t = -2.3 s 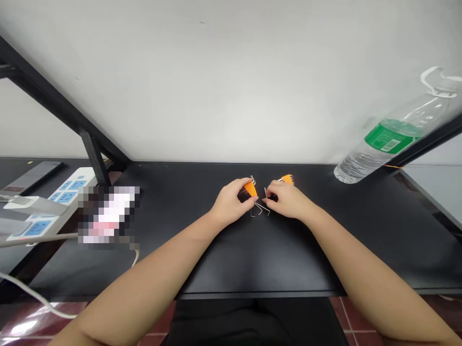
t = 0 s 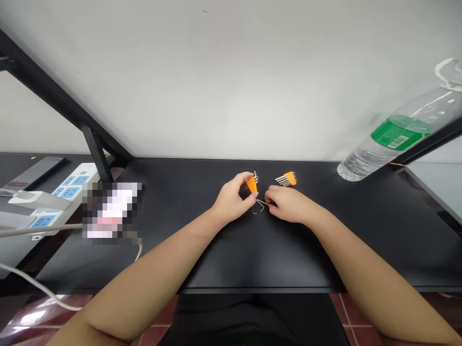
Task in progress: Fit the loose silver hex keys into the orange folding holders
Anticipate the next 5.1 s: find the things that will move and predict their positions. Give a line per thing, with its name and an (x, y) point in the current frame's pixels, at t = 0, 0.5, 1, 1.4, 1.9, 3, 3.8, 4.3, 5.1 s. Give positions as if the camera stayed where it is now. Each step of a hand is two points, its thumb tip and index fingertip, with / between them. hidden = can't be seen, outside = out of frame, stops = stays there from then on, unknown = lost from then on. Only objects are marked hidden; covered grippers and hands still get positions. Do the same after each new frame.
orange hex key holder: (252, 185) (252, 183) (251, 184) (250, 183) (251, 185) (257, 194) (256, 190) (248, 183) (255, 191)
silver hex key: (263, 202) (259, 200) (263, 195) (262, 184) (261, 185) (263, 191) hidden hidden hidden
left hand: (255, 194)/(254, 176) (254, 193)/(254, 175) (253, 192)/(253, 175) (253, 192)/(253, 174) (253, 193)/(256, 176) (257, 200)/(262, 184) (257, 199)/(260, 180) (251, 193)/(253, 174) (254, 196)/(261, 183)
right hand: (273, 205)/(272, 207) (265, 204)/(265, 206) (272, 200)/(270, 203) (272, 185)/(264, 187) (271, 186)/(264, 188) (269, 192)/(263, 196) (268, 188)/(267, 191) (277, 197)/(278, 200) (272, 192)/(262, 196)

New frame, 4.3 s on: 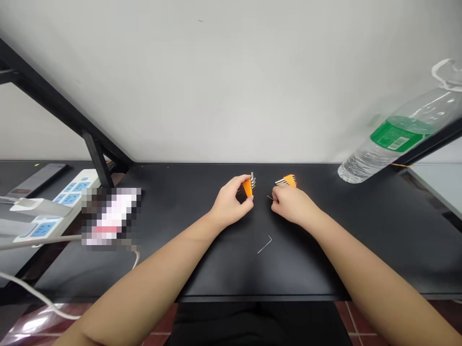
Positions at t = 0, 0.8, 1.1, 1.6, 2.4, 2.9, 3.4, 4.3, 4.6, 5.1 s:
orange hex key holder: (248, 187) (254, 195) (252, 193) (252, 193) (235, 175) (242, 183) (247, 188) (249, 189) (253, 193) (250, 189)
thin silver hex key: (270, 198) (261, 195) (260, 195) (259, 196) hidden hidden hidden hidden hidden hidden
small silver hex key: hidden hidden hidden hidden (238, 212) (247, 207) (258, 201) (262, 193) (261, 195) hidden
left hand: (250, 197)/(252, 178) (253, 201)/(260, 187) (254, 201)/(257, 185) (253, 199)/(257, 184) (241, 182)/(233, 164) (245, 192)/(242, 171) (247, 198)/(250, 178) (250, 199)/(253, 181) stops
right hand: (277, 201)/(278, 203) (272, 196)/(261, 200) (266, 194)/(261, 197) (263, 197)/(263, 199) (247, 215)/(244, 211) (265, 214)/(264, 215) (270, 209)/(274, 209) (271, 192)/(269, 199) (266, 193)/(265, 200) (267, 205)/(268, 208)

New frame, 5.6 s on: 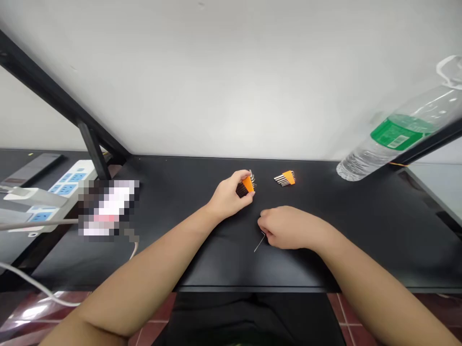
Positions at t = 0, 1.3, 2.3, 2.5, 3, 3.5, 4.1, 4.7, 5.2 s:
orange hex key holder: (248, 184) (250, 186) (253, 191) (251, 188) (246, 183) (238, 182) (234, 178) stops
orange hex key holder: (289, 177) (289, 177) (289, 177) (289, 177) (289, 177) (280, 180) (263, 198) (261, 197) (256, 190)
smallest silver hex key: (260, 242) (260, 196) (261, 193) (258, 192) hidden hidden hidden hidden hidden
bunch of silver hex keys: (280, 180) (280, 180) hidden hidden hidden (272, 180) (255, 198) (254, 198) (248, 195)
left hand: (251, 194)/(250, 175) (251, 194)/(255, 177) (252, 197)/(259, 181) (253, 196)/(255, 179) (248, 191)/(250, 176) (236, 188)/(242, 173) (261, 204)/(265, 186) (263, 204)/(265, 189) (259, 199)/(259, 184)
right hand: (273, 235)/(274, 238) (270, 202)/(269, 205) (261, 191)/(265, 193) (258, 188)/(264, 192) (266, 180)/(270, 188) (272, 180)/(275, 176) (259, 178)/(261, 184) (257, 183)/(257, 182) (258, 180)/(257, 183)

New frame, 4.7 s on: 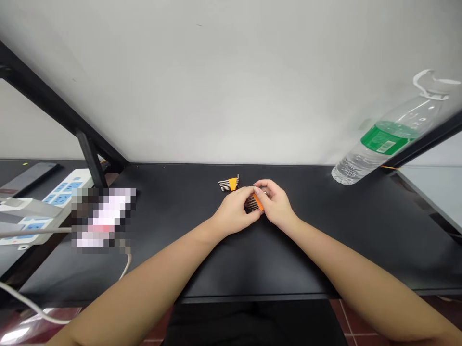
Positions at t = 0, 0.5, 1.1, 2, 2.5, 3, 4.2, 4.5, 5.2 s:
orange hex key holder: (258, 202) (254, 195) (254, 199) (249, 199) (250, 198) (251, 196) (253, 200) stops
bunch of silver hex keys: (252, 203) (246, 200) (248, 202) (267, 201) (279, 200) stops
largest silver hex key: hidden hidden hidden hidden hidden (282, 188) (269, 189) (270, 193) (258, 190)
left hand: (261, 209)/(263, 194) (257, 204)/(257, 189) (262, 207)/(259, 195) (258, 209)/(252, 202) (257, 208)/(254, 198) (255, 206)/(256, 190) (259, 211)/(259, 200) stops
right hand: (255, 188)/(255, 187) (256, 185)/(255, 188) (253, 187)/(255, 187) (275, 192)/(279, 194) (288, 183)/(283, 184) (289, 189)/(287, 189) (271, 193)/(271, 189) (273, 197)/(275, 195) (274, 191)/(262, 185)

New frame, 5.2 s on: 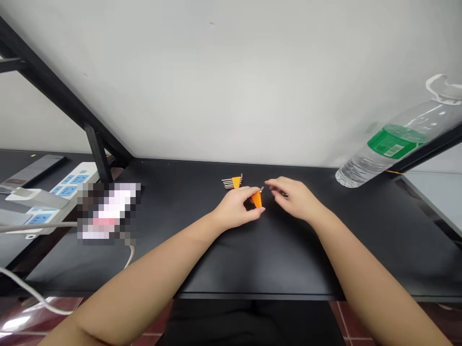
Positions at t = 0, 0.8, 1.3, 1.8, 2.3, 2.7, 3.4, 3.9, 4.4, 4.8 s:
large silver hex key: hidden (288, 181) (271, 189) (267, 191) (267, 192) (261, 193) (261, 189) hidden hidden hidden
silver hex key: hidden hidden hidden hidden hidden hidden hidden (278, 187) (267, 187) (267, 189)
left hand: (262, 209)/(261, 198) (261, 206)/(261, 194) (262, 207)/(261, 193) (261, 206)/(261, 191) (261, 208)/(260, 195) (262, 208)/(260, 198) (260, 205)/(259, 188) (260, 203)/(262, 190) (261, 205)/(261, 185) (261, 206)/(260, 183)
right hand: (277, 191)/(265, 185) (284, 186)/(284, 183) (271, 191)/(269, 189) (275, 192)/(273, 192) (276, 190)/(269, 187) (266, 196)/(256, 190) (290, 188)/(284, 189) (277, 186)/(277, 190) (275, 182)/(275, 186) (275, 182)/(274, 187)

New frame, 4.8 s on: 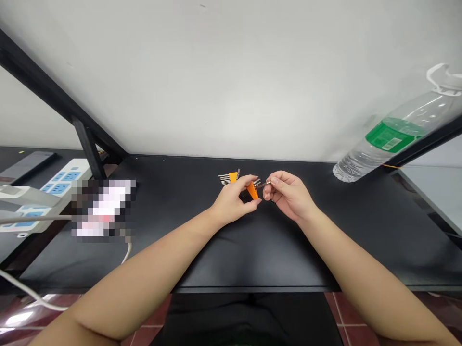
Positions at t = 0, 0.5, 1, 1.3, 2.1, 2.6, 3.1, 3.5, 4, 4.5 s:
silver hex key: hidden hidden hidden (281, 192) (266, 181) (262, 182) (256, 186) hidden hidden hidden
thin silver hex key: hidden hidden hidden hidden hidden hidden hidden (279, 195) (269, 193) (265, 195)
left hand: (258, 201)/(257, 178) (257, 202)/(256, 176) (258, 201)/(255, 177) (258, 201)/(256, 178) (257, 200)/(256, 178) (258, 200)/(257, 178) (257, 197)/(253, 176) (257, 195)/(262, 188) (255, 193)/(259, 187) (258, 198)/(257, 181)
right hand: (271, 177)/(271, 183) (257, 189)/(263, 192) (290, 190)/(286, 193) (284, 196)/(283, 196) (266, 185)/(270, 184) (264, 182)/(266, 175) (266, 187)/(258, 185) (285, 196)/(284, 197) (276, 199)/(275, 200) (271, 199)/(266, 194)

